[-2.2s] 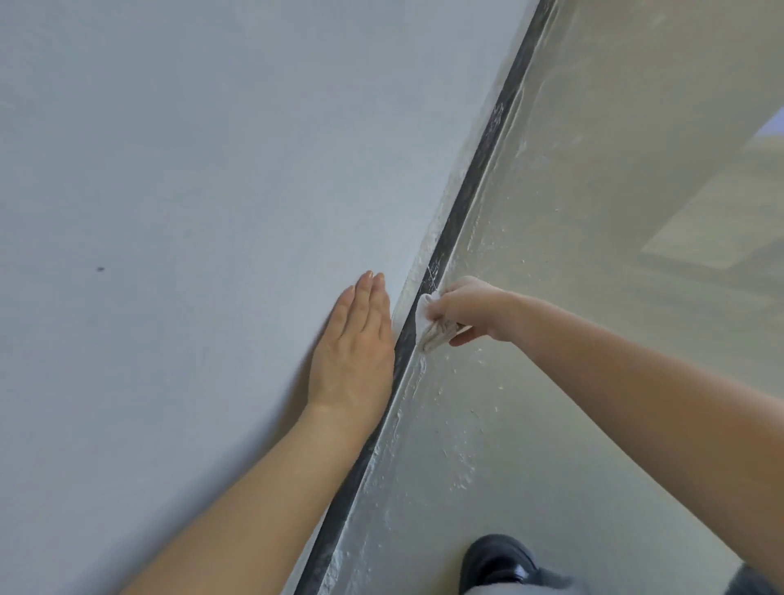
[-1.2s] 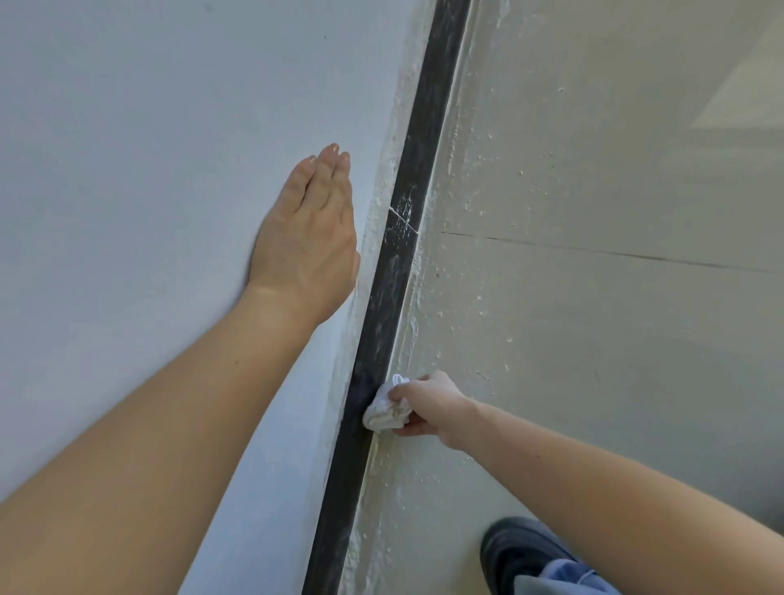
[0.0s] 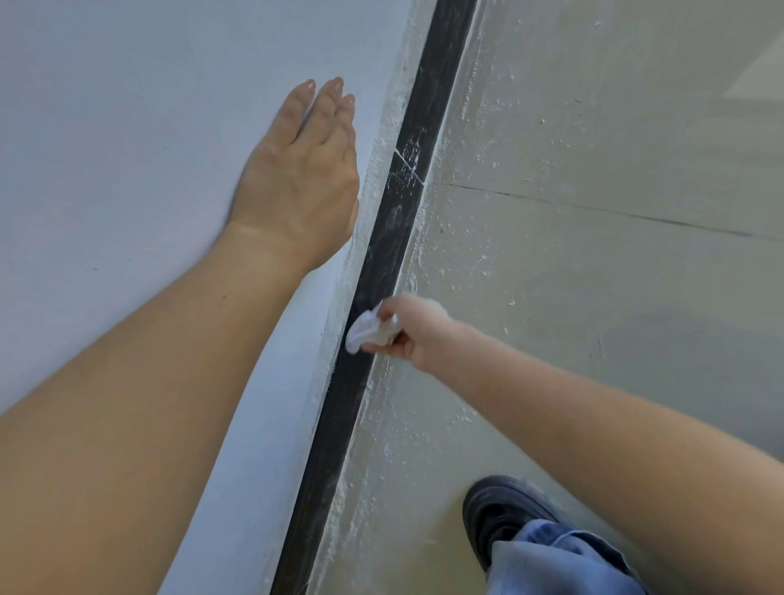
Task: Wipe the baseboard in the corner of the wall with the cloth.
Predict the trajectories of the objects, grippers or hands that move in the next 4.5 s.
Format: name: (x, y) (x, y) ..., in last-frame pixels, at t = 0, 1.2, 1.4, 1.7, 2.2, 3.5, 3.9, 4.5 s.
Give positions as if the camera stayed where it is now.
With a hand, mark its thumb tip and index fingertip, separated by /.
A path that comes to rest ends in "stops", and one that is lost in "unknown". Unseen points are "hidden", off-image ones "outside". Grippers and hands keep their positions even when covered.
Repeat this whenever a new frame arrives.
crumpled white cloth: (370, 329) (404, 290) (373, 285) (415, 151) (387, 310) (413, 214) (468, 60) (474, 24)
left hand: (352, 172)/(348, 100) (346, 166)/(337, 103) (349, 167)/(340, 105) (349, 163)/(334, 104) (349, 160)/(337, 104) (376, 16)/outside outside (370, 1)/outside
right hand: (372, 325)/(372, 316) (404, 276)/(404, 281) (379, 274)/(374, 274) (425, 136)/(416, 137) (393, 300)/(396, 298) (417, 200)/(422, 199) (483, 47)/(471, 56) (489, 15)/(482, 27)

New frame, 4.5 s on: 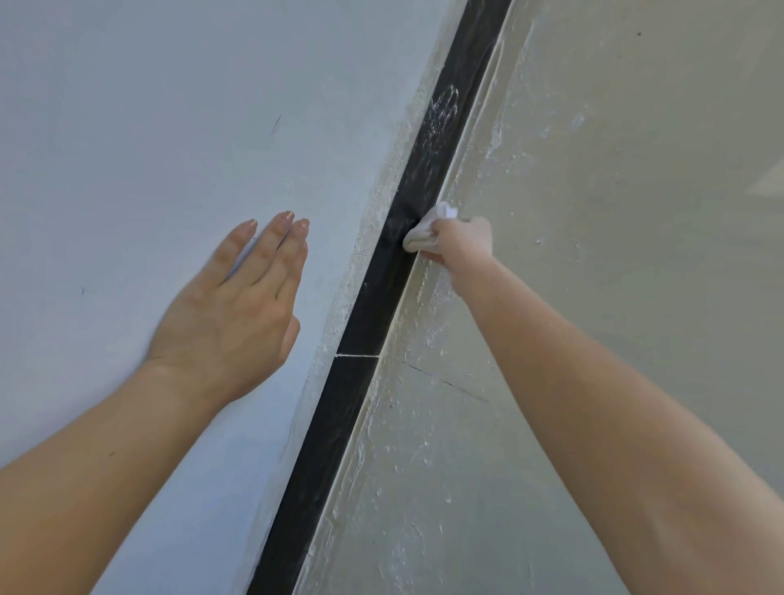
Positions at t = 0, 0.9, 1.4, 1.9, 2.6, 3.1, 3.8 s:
crumpled white cloth: (426, 229) (400, 296) (429, 228) (463, 202) (429, 224) (442, 167) (420, 189)
left hand: (288, 290)/(291, 221) (288, 287)/(291, 220) (301, 298)/(312, 219) (355, 185)/(341, 93) (379, 54)/(399, 6) (381, 59)/(401, 22) (376, 56)/(395, 44)
right hand: (437, 227)/(436, 228) (407, 283)/(404, 287) (437, 218)/(438, 215) (469, 190)/(472, 188) (432, 214)/(439, 211) (445, 159)/(445, 154) (423, 186)/(424, 179)

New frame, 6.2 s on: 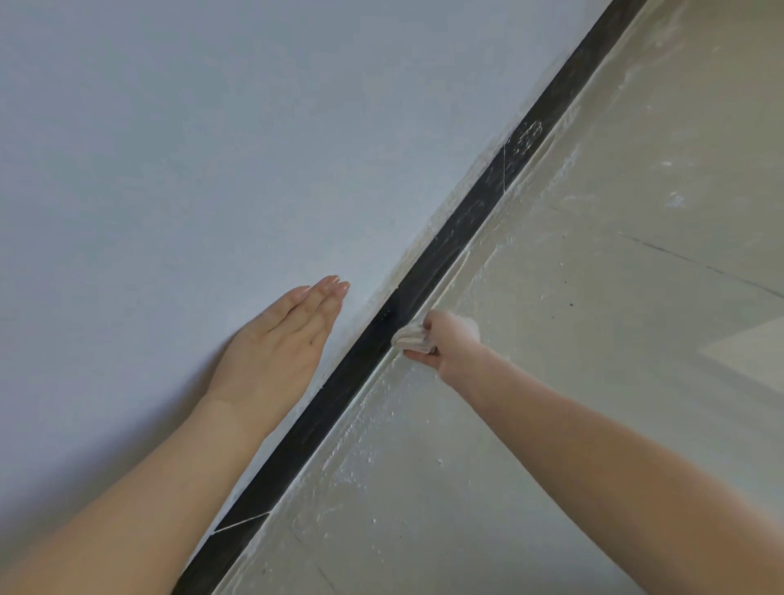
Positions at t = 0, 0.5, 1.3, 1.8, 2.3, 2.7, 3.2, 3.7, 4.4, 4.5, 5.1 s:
crumpled white cloth: (414, 337) (437, 274) (357, 392) (376, 396) (377, 337) (411, 323) (515, 191) (424, 282) (403, 324) (428, 277) (435, 282)
left hand: (313, 363)/(364, 314) (343, 317)/(365, 261) (315, 327)/(345, 278) (311, 324)/(343, 275) (305, 331)/(336, 280) (365, 271)/(395, 218) (371, 263)/(398, 212) (381, 262)/(400, 208) (379, 263)/(404, 210) (376, 262)/(401, 211) (409, 225)/(439, 186)
right hand: (420, 327)/(417, 323) (437, 264)/(443, 268) (361, 383)/(358, 382) (380, 385)/(373, 388) (380, 339)/(374, 333) (416, 318)/(408, 320) (521, 188)/(519, 184) (429, 270)/(421, 269) (406, 315)/(407, 316) (430, 267)/(426, 266) (438, 276)/(437, 276)

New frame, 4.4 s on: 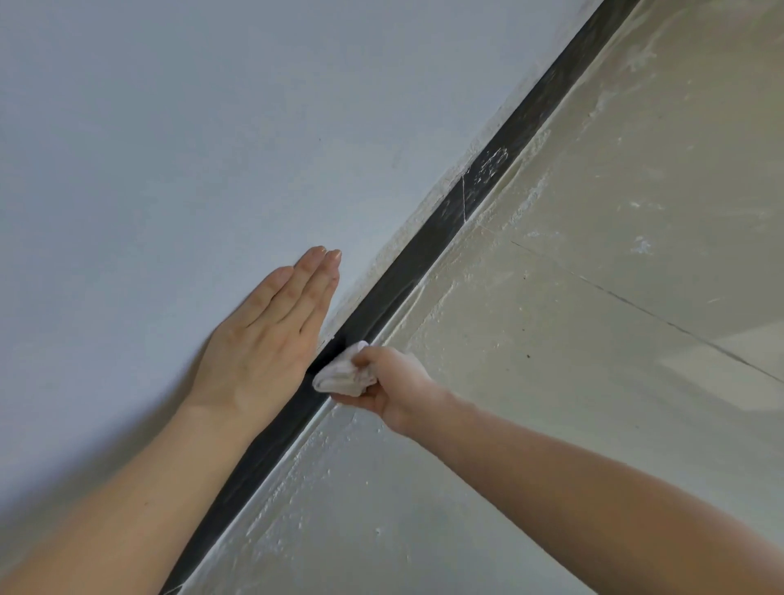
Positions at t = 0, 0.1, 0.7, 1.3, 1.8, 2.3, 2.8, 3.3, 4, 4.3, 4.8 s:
crumpled white cloth: (343, 373) (375, 318) (381, 327) (430, 247) (426, 295) (476, 210) (454, 243) (561, 125) (517, 142) (522, 170) (533, 117)
left hand: (304, 320)/(334, 259) (299, 320)/(332, 260) (328, 291)/(377, 233) (388, 219)/(405, 185) (414, 194)/(427, 134) (442, 165)/(468, 112) (485, 120)/(505, 71) (484, 121)/(490, 75) (484, 122)/(488, 80) (479, 124)/(483, 83) (483, 118)/(506, 73)
right hand: (346, 365)/(350, 362) (377, 309)/(374, 304) (384, 322)/(384, 319) (434, 237)/(439, 242) (431, 285)/(431, 288) (480, 203)/(485, 199) (460, 231)/(454, 239) (570, 118)/(556, 122) (518, 137)/(516, 135) (529, 167)/(530, 164) (537, 113)/(527, 113)

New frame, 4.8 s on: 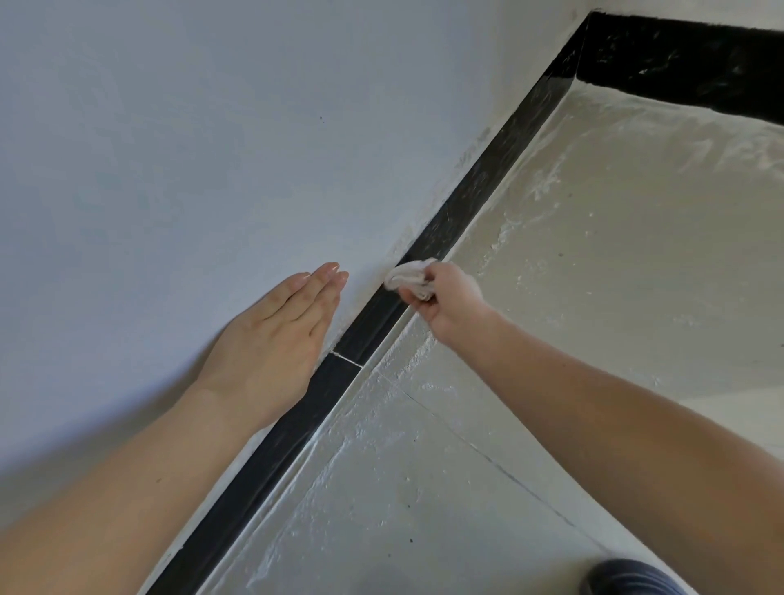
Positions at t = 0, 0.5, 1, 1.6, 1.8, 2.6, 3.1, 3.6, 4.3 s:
crumpled white cloth: (410, 277) (397, 303) (459, 250) (479, 219) (508, 209) (491, 229) (457, 210) (401, 298) (456, 231)
left hand: (312, 333)/(344, 275) (362, 273)/(398, 222) (386, 237)/(418, 194) (383, 241)/(405, 186) (385, 238)/(406, 184) (388, 238)/(403, 184) (385, 239)/(401, 188) (395, 226)/(415, 173) (424, 172)/(456, 127)
right hand: (413, 274)/(405, 271) (403, 287)/(398, 294) (467, 239)/(462, 248) (486, 206)/(488, 207) (520, 201)/(511, 206) (499, 224)/(501, 222) (476, 191)/(470, 196) (407, 284)/(402, 286) (463, 225)/(470, 224)

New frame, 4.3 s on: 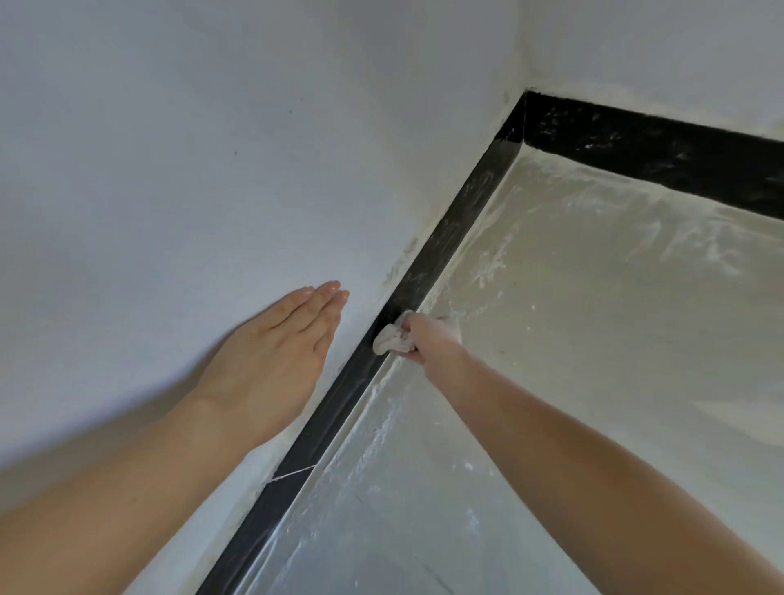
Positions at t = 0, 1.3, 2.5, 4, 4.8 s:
crumpled white cloth: (393, 337) (397, 329) (455, 256) (414, 318) (455, 244)
left hand: (320, 352)/(353, 295) (402, 249)/(443, 203) (394, 261)/(421, 214) (397, 259)/(412, 206) (443, 221)/(465, 176)
right hand: (401, 329)/(406, 331) (406, 315)/(395, 316) (459, 246)/(452, 246) (418, 310)/(414, 311) (461, 232)/(460, 229)

